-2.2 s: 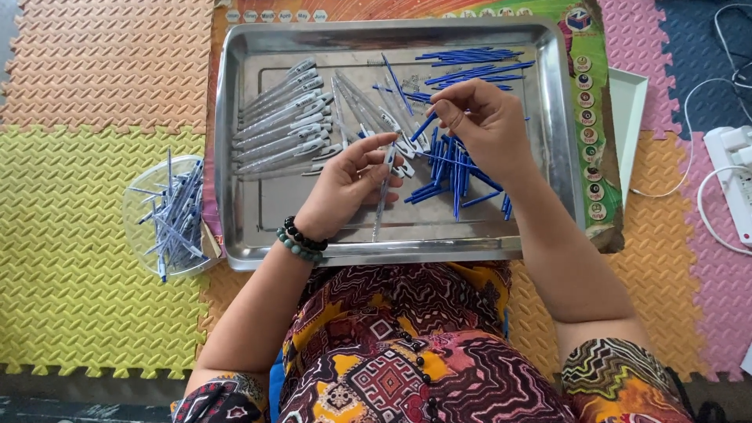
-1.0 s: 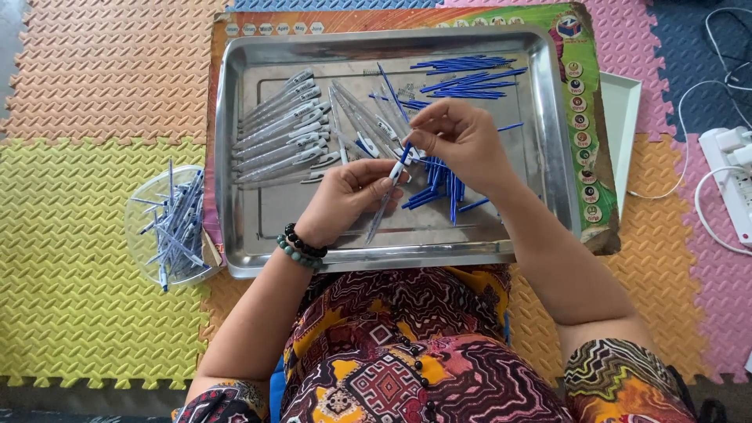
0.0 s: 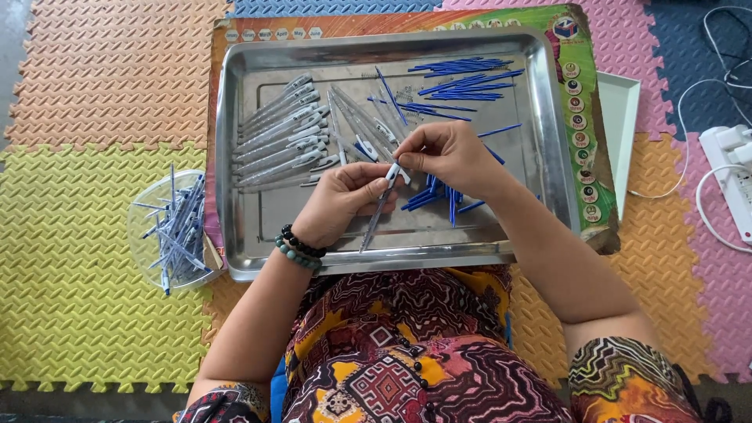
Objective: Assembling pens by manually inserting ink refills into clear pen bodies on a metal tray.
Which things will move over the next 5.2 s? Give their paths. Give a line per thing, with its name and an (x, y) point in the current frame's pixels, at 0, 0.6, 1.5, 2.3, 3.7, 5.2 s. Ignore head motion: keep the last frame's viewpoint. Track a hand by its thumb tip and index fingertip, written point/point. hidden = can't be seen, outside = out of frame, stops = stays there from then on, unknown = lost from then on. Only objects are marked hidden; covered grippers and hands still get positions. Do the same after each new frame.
clear pen body with white clip: (381, 204) (348, 194) hidden hidden hidden hidden
clear pen body with white clip: hidden hidden (295, 185) (359, 187) (367, 192) (374, 204)
left hand: (382, 183)/(390, 171) (335, 178)/(339, 155) (271, 174)/(275, 167) (359, 175)/(362, 157) (374, 184)/(372, 160) (375, 192)/(385, 168)
right hand: (400, 159)/(397, 159) (411, 136)/(409, 128) (369, 173)/(366, 170) (392, 152)/(388, 151) (394, 141)/(387, 135) (408, 152)/(402, 148)

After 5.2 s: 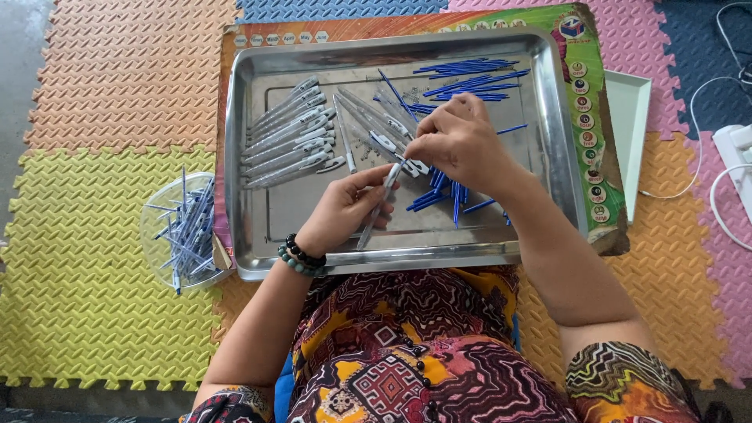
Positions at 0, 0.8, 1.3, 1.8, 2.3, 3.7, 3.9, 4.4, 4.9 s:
clear pen body with white clip: (380, 203) (375, 189) (376, 201) (386, 211) (391, 211) (194, 182) (154, 222) hidden hidden
short blue pen tube: hidden (419, 204) (415, 150) (414, 149) (404, 159) hidden hidden hidden hidden
left hand: (380, 192)/(390, 167) (367, 176)/(373, 145) (378, 187)/(386, 162) (384, 201)/(394, 177) (387, 201)/(395, 178) (208, 183)/(195, 154) (153, 222)/(148, 214) (264, 177)/(269, 163) (311, 187)/(309, 168)
right hand: (413, 151)/(407, 148) (422, 204)/(423, 199) (413, 150)/(412, 149) (404, 164)/(404, 143) (409, 144)/(407, 138) (398, 155)/(393, 150) (387, 168)/(375, 163) (380, 169)/(382, 163) (397, 152)/(390, 144)

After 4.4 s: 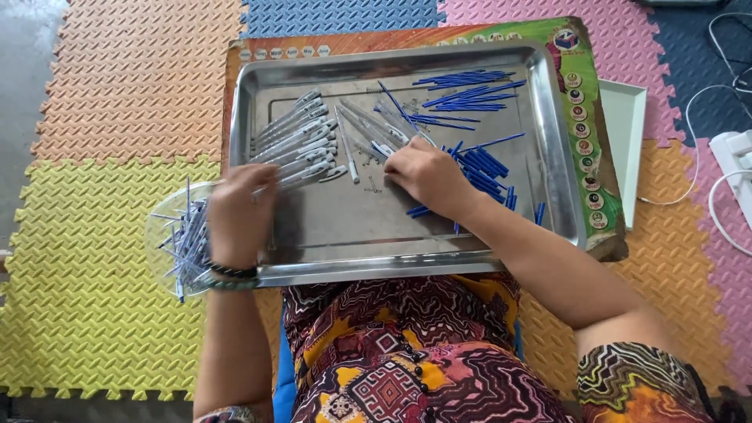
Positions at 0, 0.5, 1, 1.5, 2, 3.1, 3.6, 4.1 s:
clear pen body with white clip: hidden (298, 183) (370, 187) (391, 200) (382, 189) (382, 199) stops
left hand: (271, 181)/(276, 168) (316, 191)/(315, 173) (367, 169)/(369, 148) (395, 186)/(398, 167) (378, 171)/(384, 149) (385, 179)/(389, 157) stops
right hand: (385, 174)/(387, 168) (402, 157)/(395, 150) (419, 136)/(421, 124) (407, 154)/(411, 145) (447, 162)/(446, 156) (451, 159)/(447, 158) (458, 157)/(452, 156) (448, 199)/(440, 195)

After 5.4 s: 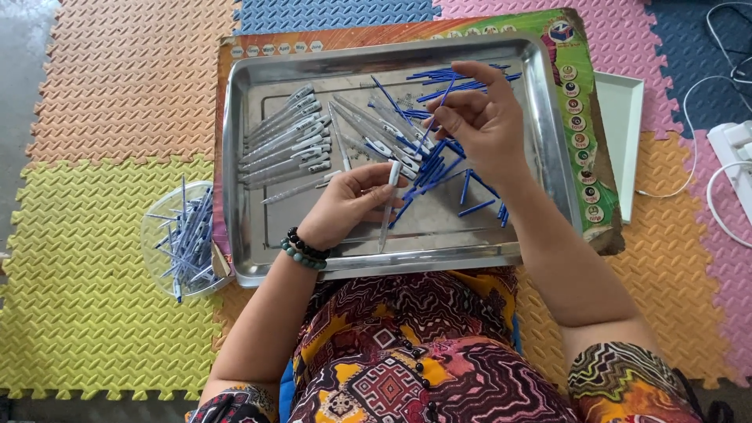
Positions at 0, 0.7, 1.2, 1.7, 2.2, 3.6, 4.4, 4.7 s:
clear pen body with white clip: (389, 204) (390, 207) (388, 200) (376, 188) (387, 202) stops
thin blue ink refill: (434, 118) (419, 135) (399, 154) hidden hidden hidden hidden hidden
short blue pen tube: hidden hidden (399, 211) (399, 212) (418, 131) (401, 157) hidden hidden
left hand: (389, 190)/(400, 171) (390, 194)/(403, 171) (389, 186)/(393, 158) (374, 170)/(371, 143) (387, 185)/(393, 162) (386, 183)/(394, 164) stops
right hand: (437, 117)/(455, 71) (432, 116)/(437, 95) (407, 144)/(404, 140) (401, 218)/(402, 205) (419, 133)/(424, 104) (407, 152)/(404, 152) (400, 157)/(406, 161) (401, 157)/(401, 160)

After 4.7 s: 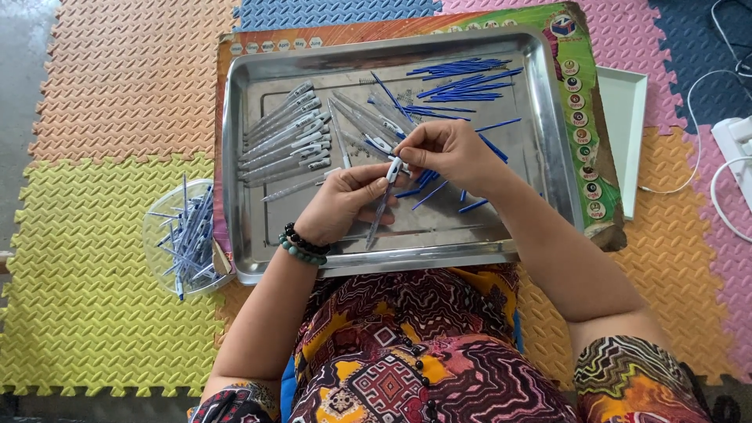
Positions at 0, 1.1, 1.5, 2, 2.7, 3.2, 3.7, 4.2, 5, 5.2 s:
clear pen body with white clip: (302, 187) (302, 187) (303, 189) (370, 165) (375, 182) (376, 183) (372, 179) (366, 177) (381, 194) (381, 193)
thin blue ink refill: (431, 194) (431, 194) (431, 194) (431, 194) (431, 194) (431, 194) (431, 194) (432, 166) (432, 117) (419, 130)
left hand: (384, 181)/(393, 165) (224, 183)/(214, 164) (311, 194)/(312, 181) (373, 162)/(364, 146) (381, 182)/(379, 165) (382, 188)/(380, 169) (374, 177)/(376, 160) (362, 167)/(370, 153) (376, 189)/(391, 176) (376, 188)/(390, 174)
right hand: (400, 154)/(400, 156) (370, 179)/(373, 174) (392, 160)/(386, 147) (387, 169)/(384, 158) (403, 133)/(409, 120) (398, 143)/(403, 134) (419, 173)/(415, 169) (418, 170)/(413, 164) (455, 97)/(466, 78) (445, 105)/(455, 84)

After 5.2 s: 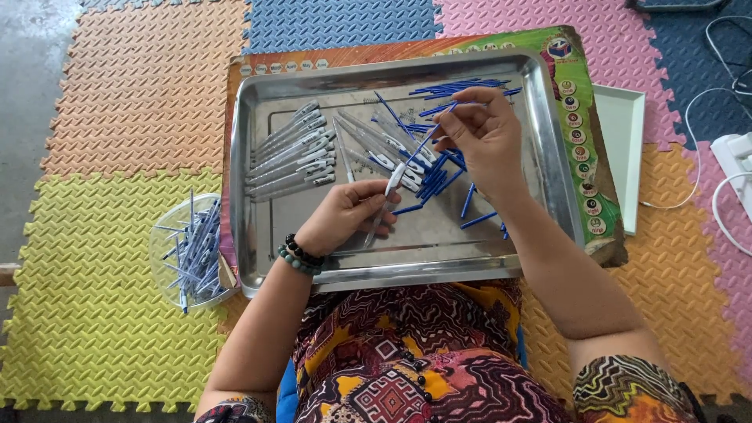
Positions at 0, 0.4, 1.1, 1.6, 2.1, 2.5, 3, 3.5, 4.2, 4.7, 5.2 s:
clear pen body with white clip: (384, 203) (377, 190) (378, 191) (386, 198) (385, 201) (386, 201) (385, 198) (390, 202) (386, 202) (389, 206) (384, 199)
short blue pen tube: hidden hidden (418, 134) (408, 142) (410, 142) (406, 143) (422, 140) (418, 143) (409, 154) (412, 155) (413, 159)
left hand: (379, 198)/(393, 184) (371, 185)/(382, 168) (374, 184)/(382, 161) (382, 193)/(392, 169) (384, 197)/(395, 174) (385, 198)/(394, 173) (383, 194)/(387, 156) (387, 202)/(398, 170) (385, 200)/(393, 166) (387, 205)/(398, 177) (384, 199)/(394, 175)
right hand: (447, 118)/(457, 99) (409, 161)/(403, 161) (416, 151)/(410, 134) (410, 155)/(407, 145) (411, 154)/(408, 150) (408, 153)/(404, 152) (424, 139)/(421, 107) (422, 138)/(421, 114) (421, 152)/(412, 150) (418, 144)/(413, 130) (417, 146)/(418, 144)

